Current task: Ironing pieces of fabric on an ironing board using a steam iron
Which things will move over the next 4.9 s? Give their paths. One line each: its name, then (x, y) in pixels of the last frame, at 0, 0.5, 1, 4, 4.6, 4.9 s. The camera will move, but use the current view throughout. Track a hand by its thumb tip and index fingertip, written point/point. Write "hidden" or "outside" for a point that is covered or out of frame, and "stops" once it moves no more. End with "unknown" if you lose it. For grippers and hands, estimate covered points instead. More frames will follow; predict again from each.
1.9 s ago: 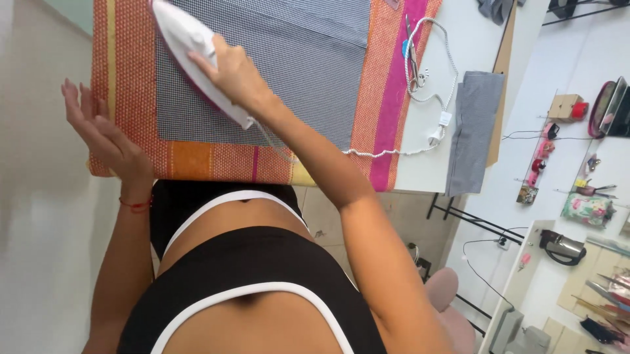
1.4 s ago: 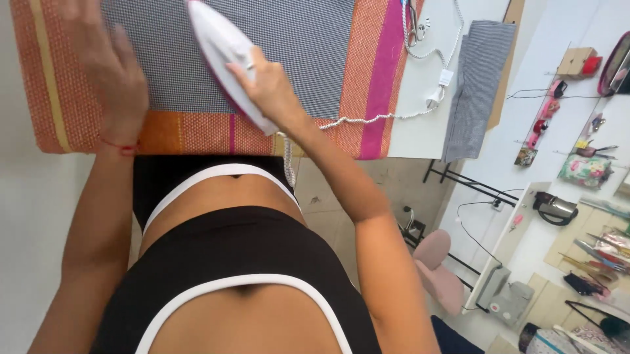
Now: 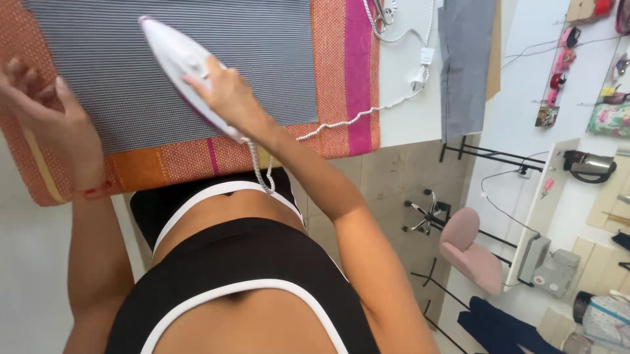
white and pink steam iron: (194, 77) (359, 78) (350, 73) (350, 73) (350, 73) (350, 85)
black and white checked fabric piece: (182, 54) (182, 54) (212, 90) (141, 30) (182, 115) (162, 105)
left hand: (53, 76)/(3, 63) (99, 0)/(82, 19) (184, 131)/(199, 115) outside/(26, 77) (75, 191)/(104, 180) (101, 167)/(62, 158)
right hand: (185, 77)/(200, 61) (344, 69)/(360, 70) outside (332, 86)/(327, 78) (314, 131)/(318, 123) (360, 69)/(371, 69)

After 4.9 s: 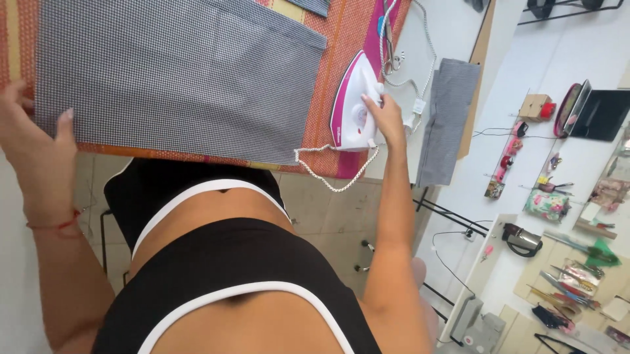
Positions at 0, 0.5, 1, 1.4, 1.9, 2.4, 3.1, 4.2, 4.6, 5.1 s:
white and pink steam iron: (356, 104) (246, 131) (196, 24) (188, 25) (184, 25) (289, 65) outside (195, 92) (60, 103) (283, 146)
left hand: (68, 109)/(26, 82) (66, 56)/(29, 35) (133, 44)/(126, 6) (134, 43)/(128, 6) (133, 45)/(124, 4) (124, 37)/outside outside (20, 138)/outside outside (44, 110)/(35, 75)
right hand: (363, 96)/(371, 100) (257, 146)/(265, 140) (217, 5)/(231, 21) (216, 17)/(231, 32) (208, 10)/(222, 30) (308, 52)/(302, 70) outside (192, 60)/(213, 60) (44, 86)/(88, 89) (292, 120)/(291, 132)

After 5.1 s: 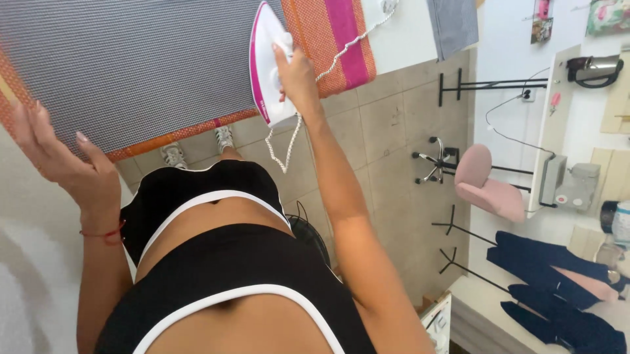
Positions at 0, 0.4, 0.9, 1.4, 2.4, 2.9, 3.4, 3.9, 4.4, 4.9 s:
white and pink steam iron: (273, 65) (238, 74) (66, 118) (262, 54) (161, 32) (247, 18) (63, 67) (273, 43) (135, 77) (186, 31)
left hand: (68, 133)/(41, 105) (42, 159)/(9, 135) (34, 188)/outside (74, 139)/(49, 114) (48, 155)/(22, 131) (101, 126)/(90, 101) (44, 170)/(20, 147) (105, 136)/(93, 110) (76, 168)/(58, 144) (98, 139)/(85, 114)
right hand: (275, 44)/(282, 60) (238, 59)/(247, 67) (42, 125)/(77, 111) (263, 33)/(271, 46) outside outside (23, 67)/(56, 62) (277, 14)/(281, 28) (122, 77)/(141, 65) outside/(174, 4)

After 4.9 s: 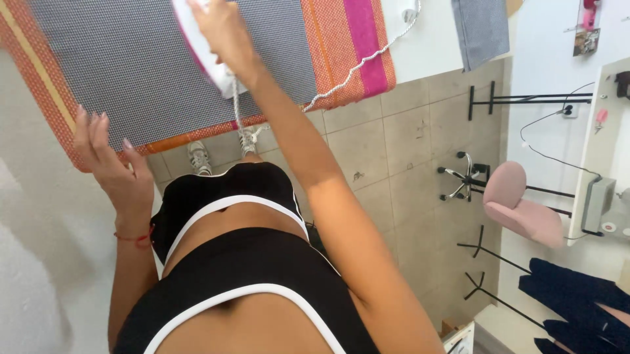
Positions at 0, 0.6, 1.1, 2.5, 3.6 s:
white and pink steam iron: (209, 41) (297, 8) (331, 30) (346, 12) (339, 12)
left hand: (117, 138)/(107, 115) (156, 121)/(148, 95) (237, 94)/(227, 68) outside outside
right hand: (191, 0)/(200, 17) outside (332, 11)/(337, 14) (352, 7)/outside (342, 7)/outside

